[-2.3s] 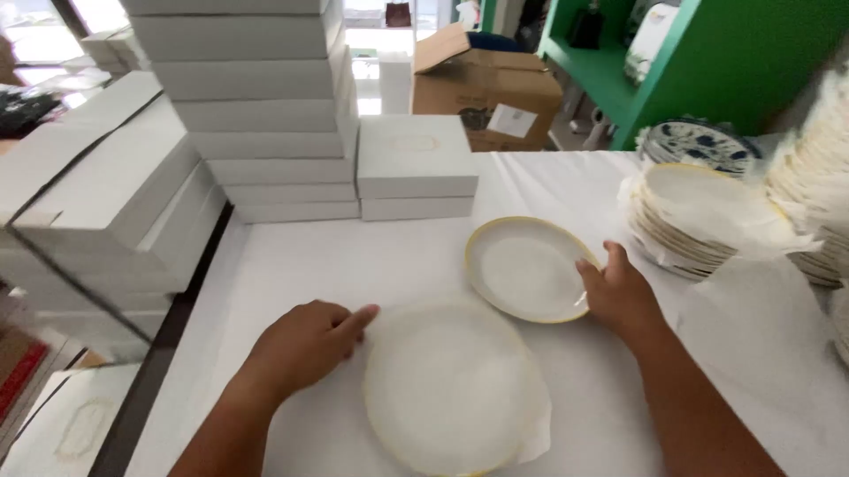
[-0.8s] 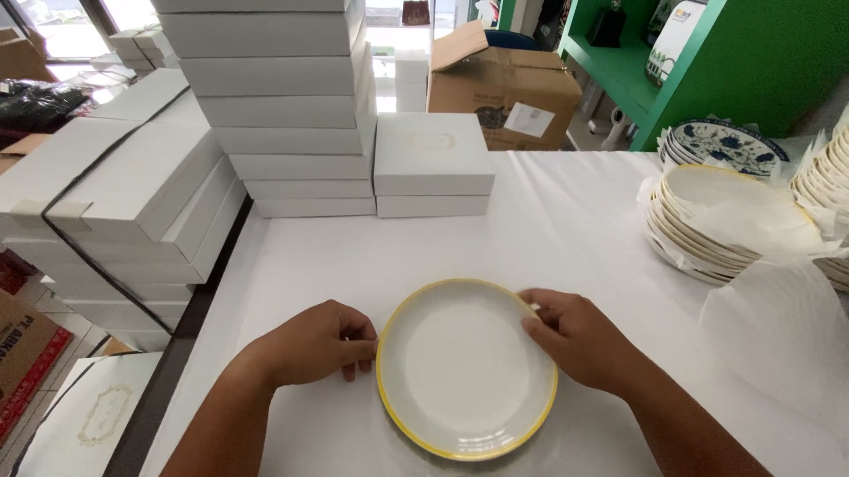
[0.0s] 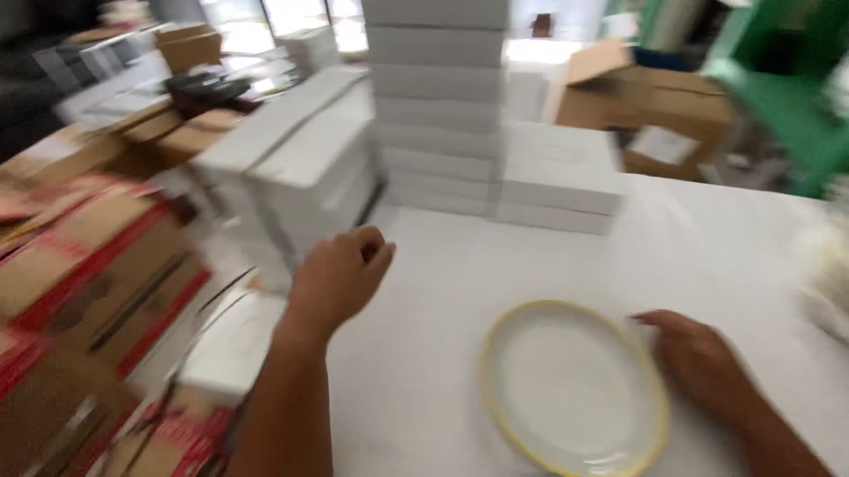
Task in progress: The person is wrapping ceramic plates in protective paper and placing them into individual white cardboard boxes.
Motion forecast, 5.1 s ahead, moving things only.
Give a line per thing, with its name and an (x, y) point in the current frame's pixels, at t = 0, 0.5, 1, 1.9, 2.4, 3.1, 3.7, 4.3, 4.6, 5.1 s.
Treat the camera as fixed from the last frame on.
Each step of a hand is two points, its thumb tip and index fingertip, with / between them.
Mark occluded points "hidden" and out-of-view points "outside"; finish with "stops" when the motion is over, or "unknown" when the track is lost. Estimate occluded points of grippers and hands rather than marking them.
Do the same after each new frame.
white cardboard box with gold emblem: (236, 344) (242, 343) (219, 323) (638, 149) (564, 267) (563, 268) (587, 276) (581, 267) (564, 252) (584, 264)
left hand: (388, 248)/(376, 266) (236, 426)/(262, 364) (193, 348)/(170, 340) (520, 201)/(447, 192) (554, 293)/(526, 234) (557, 287)/(519, 234) (524, 241)/(528, 257) (519, 229)/(525, 256) (490, 215)/(484, 252) (505, 222)/(501, 253)

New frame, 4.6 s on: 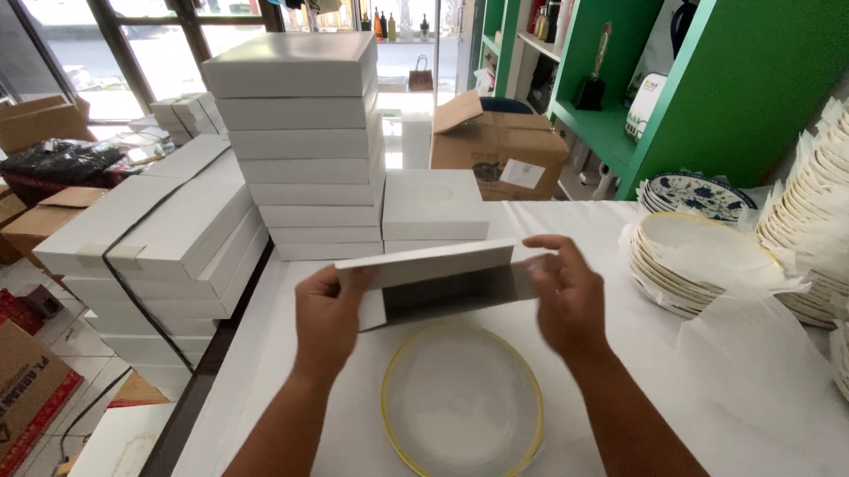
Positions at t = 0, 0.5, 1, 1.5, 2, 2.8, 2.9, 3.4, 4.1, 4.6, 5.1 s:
yellow-rimmed white plate: (463, 401) (463, 401) (463, 401) (463, 401) (463, 401) (476, 410) (501, 420) (613, 430) (607, 434) (612, 456) hidden
white cardboard box with gold emblem: (438, 282) (453, 290) (449, 282) (456, 282) (465, 285) (479, 283) (481, 285) (517, 326) (529, 363) (510, 380) (527, 361)
left hand: (364, 261)/(366, 296) (379, 265)/(383, 294) (398, 307)/(372, 267) (357, 306)/(359, 288) (382, 324)/(419, 287) (395, 328)/(432, 298) (400, 333)/(432, 318) (465, 413)/(484, 396) outside/(523, 474) (453, 331)/(461, 327) (462, 343)/(460, 326)
right hand: (538, 270)/(531, 246) (508, 286)/(522, 238) (534, 253)/(522, 254) (544, 250)/(531, 252) (599, 284)/(604, 329) (549, 414)/(549, 425) (575, 420)/(574, 430) (692, 430)/(683, 442) (663, 398)/(648, 410) (652, 378)/(641, 411) (670, 357)/(633, 351)

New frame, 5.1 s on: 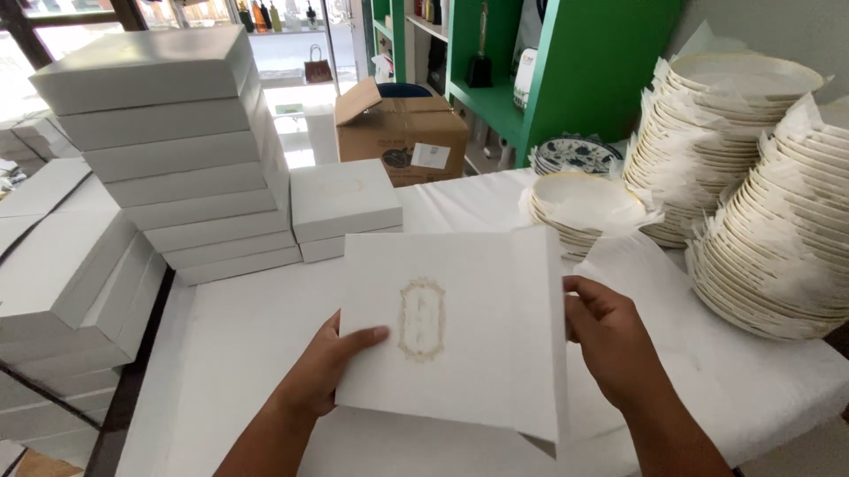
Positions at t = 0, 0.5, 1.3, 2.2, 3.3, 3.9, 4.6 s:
white cardboard box with gold emblem: (448, 331) (452, 328) (394, 365) (361, 296) (361, 314) stops
left hand: (385, 329)/(385, 313) (387, 331)/(387, 313) (338, 334)/(375, 333) (291, 317)/(248, 277) (264, 323)/(283, 312) (255, 308)/(286, 294) (265, 307)/(267, 300)
right hand: (563, 299)/(535, 300) (528, 350)/(508, 338) (425, 301)/(392, 293) (391, 318)/(447, 248) (458, 286)/(450, 276) (455, 271)/(445, 266) (454, 266)/(442, 260)

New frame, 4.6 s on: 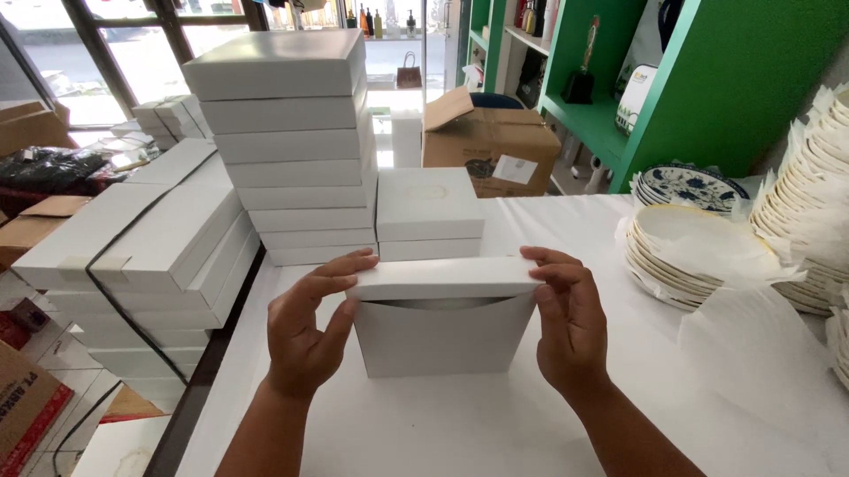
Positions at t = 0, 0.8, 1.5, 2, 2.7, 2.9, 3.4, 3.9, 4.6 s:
white cardboard box with gold emblem: (444, 315) (447, 316) (451, 318) (447, 324) (453, 327) (451, 324) (464, 325) (467, 421) (444, 179)
left hand: (351, 296)/(355, 289) (359, 295)/(373, 285) (422, 326)/(397, 306) (423, 329)/(410, 307) (439, 344)/(425, 328) stops
right hand: (546, 286)/(533, 278) (552, 282)/(534, 267) (496, 314)/(518, 289) (490, 319)/(488, 301) (488, 324)/(489, 324) (486, 320)/(479, 323) (514, 330)/(519, 313) (560, 457)/(533, 445) (491, 176)/(495, 178)

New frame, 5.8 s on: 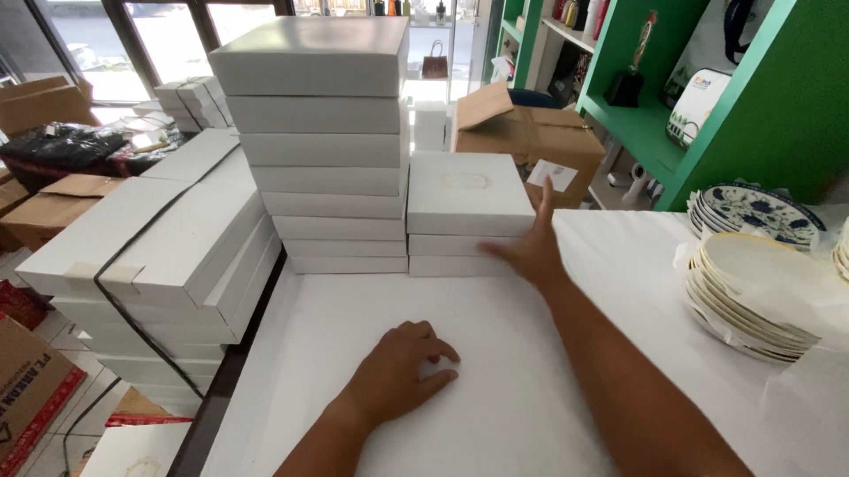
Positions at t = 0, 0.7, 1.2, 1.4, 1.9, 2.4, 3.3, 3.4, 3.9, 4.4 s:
left hand: (453, 374)/(457, 367) (453, 376)/(457, 368) (450, 373)/(452, 363) (443, 365)/(445, 361) (438, 368)/(441, 364) (436, 359)/(442, 359) stops
right hand: (479, 244)/(546, 177) (484, 275)/(524, 230) (507, 337)/(537, 285) (520, 451)/(530, 399) outside (690, 269)/(745, 269) (711, 261)/(735, 265) (718, 253)/(746, 262) (710, 282)/(743, 278) (783, 236)/(800, 234)

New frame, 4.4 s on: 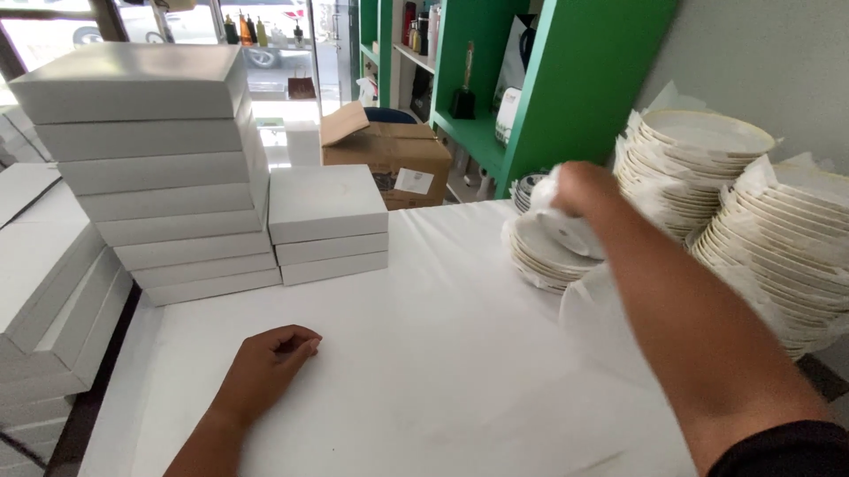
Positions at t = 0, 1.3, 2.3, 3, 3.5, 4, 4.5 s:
yellow-rimmed white plate: (573, 228) (355, 430) (356, 439) (353, 432) (353, 410) (442, 271) (441, 306)
yellow-rimmed white plate: (573, 235) (352, 438) stops
thin white wrapping sheet: (557, 205) (382, 413) hidden hidden hidden hidden hidden
left hand: (313, 345)/(320, 348) (317, 375)/(353, 371) (316, 374)/(347, 378) (305, 370)/(307, 378) (293, 346)/(307, 354) (339, 356)/(331, 363) (316, 451)/(262, 428)
right hand: (557, 204)/(567, 200) outside (580, 372)/(591, 355) (378, 372)/(391, 369) (387, 331)/(409, 356) (482, 265)/(476, 260) (482, 295)/(476, 299)

